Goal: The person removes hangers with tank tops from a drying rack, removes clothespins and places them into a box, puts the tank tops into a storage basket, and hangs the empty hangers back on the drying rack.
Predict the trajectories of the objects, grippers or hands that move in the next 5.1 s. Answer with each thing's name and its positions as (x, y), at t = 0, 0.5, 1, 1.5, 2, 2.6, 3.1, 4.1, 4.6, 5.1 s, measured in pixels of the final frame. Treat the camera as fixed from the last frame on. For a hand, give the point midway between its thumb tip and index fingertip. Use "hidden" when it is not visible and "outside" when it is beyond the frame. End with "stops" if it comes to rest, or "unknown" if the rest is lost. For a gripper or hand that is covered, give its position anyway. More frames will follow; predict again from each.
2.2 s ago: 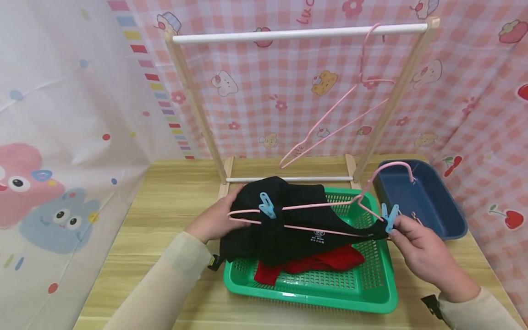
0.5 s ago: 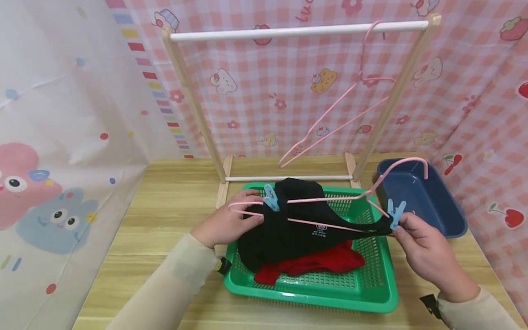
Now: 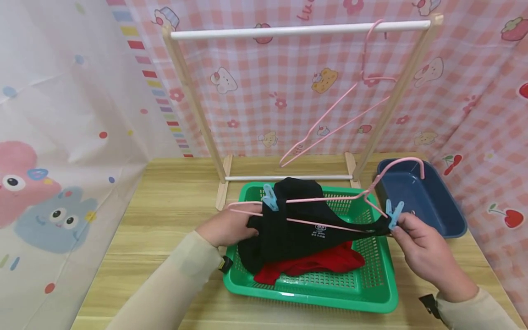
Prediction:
pink clothes hanger: (363, 193) (364, 193) (362, 192) (360, 193) (356, 192) (352, 195) (344, 198) (332, 201) (330, 203) (331, 206)
blue clothespin: (394, 214) (396, 213) (392, 212) (391, 213) (389, 212) (387, 214) (384, 213) (375, 211) (373, 213) (375, 216)
blue clothespin: (270, 197) (269, 200) (267, 196) (265, 198) (263, 198) (261, 200) (255, 206) (248, 216) (250, 221) (254, 231)
left hand: (263, 219) (263, 229) (266, 227) (263, 227) (244, 197) (243, 201) (253, 219) (246, 228) (247, 230) (251, 232)
right hand: (383, 225) (384, 224) (381, 223) (379, 224) (377, 225) (376, 225) (375, 225) (368, 221) (366, 220) (370, 209)

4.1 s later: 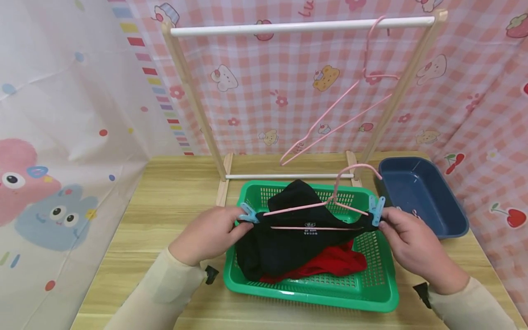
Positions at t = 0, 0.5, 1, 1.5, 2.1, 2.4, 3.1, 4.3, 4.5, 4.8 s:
blue clothespin: (376, 210) (374, 212) (376, 216) (372, 215) (372, 216) (372, 216) (373, 217) (397, 203) (407, 196) (422, 197)
blue clothespin: (248, 214) (251, 220) (254, 229) stops
right hand: (369, 220) (367, 219) (371, 208) (366, 206) (365, 210) (365, 210) (367, 212) (395, 198) (404, 191) (412, 190)

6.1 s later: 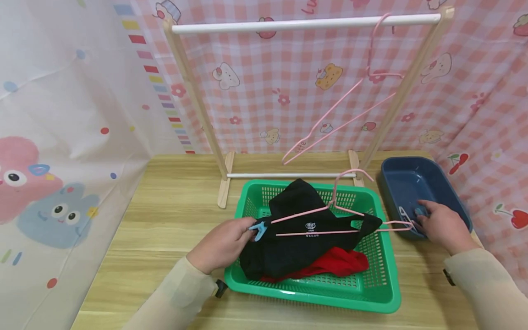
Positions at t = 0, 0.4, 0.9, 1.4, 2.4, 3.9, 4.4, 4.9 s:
right hand: (411, 207) (411, 207) (410, 196) (344, 219) (251, 231) (256, 232) (294, 218) (338, 216)

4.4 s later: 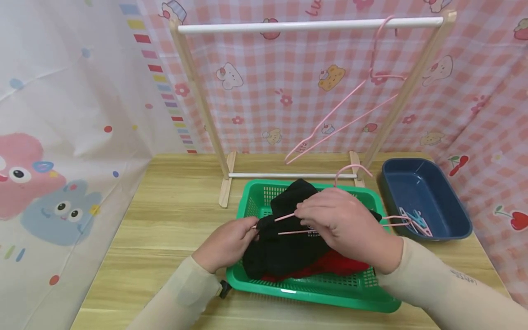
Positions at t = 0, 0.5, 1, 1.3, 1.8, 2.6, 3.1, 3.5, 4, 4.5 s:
blue clothespin: hidden hidden hidden hidden hidden (428, 212) (425, 219) (427, 220) (429, 221) (433, 223)
right hand: (296, 217) (340, 215) (386, 194) (399, 192) (404, 194) (416, 210) (416, 212) (409, 196) (360, 209) (356, 209)

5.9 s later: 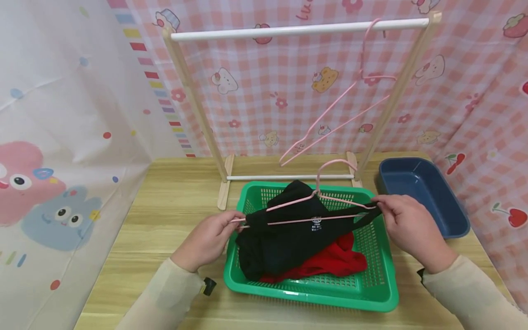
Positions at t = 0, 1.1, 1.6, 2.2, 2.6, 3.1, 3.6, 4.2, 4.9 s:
pink clothes hanger: (317, 193) (305, 191) (304, 190) (293, 180) (296, 182) (300, 184) (310, 187) (320, 191) (329, 193)
left hand: (244, 219) (234, 218) (233, 218) (231, 216) (232, 217) (234, 218) (242, 220) (249, 222) (257, 223)
right hand: (369, 202) (375, 202) (376, 202) (376, 203) (375, 204) (377, 197) (365, 195) (339, 199) (323, 198)

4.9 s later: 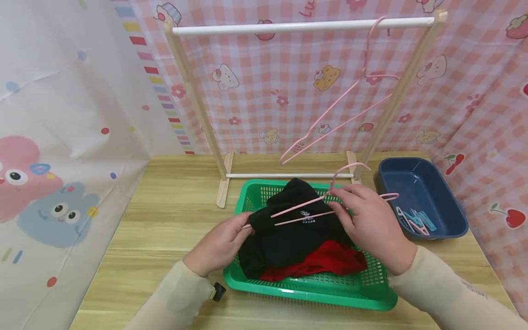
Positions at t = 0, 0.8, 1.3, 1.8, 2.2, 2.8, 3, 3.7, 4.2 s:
pink clothes hanger: (330, 192) (332, 192) (335, 190) (335, 189) (341, 186) (349, 183) (349, 182) (350, 180) (350, 175)
left hand: (257, 221) (264, 221) (266, 215) (269, 224) (264, 224) (260, 225) (260, 226) (258, 228) (261, 231)
right hand: (324, 197) (322, 197) (325, 195) (325, 195) (331, 191) (338, 189) (339, 188) (338, 184) (339, 182)

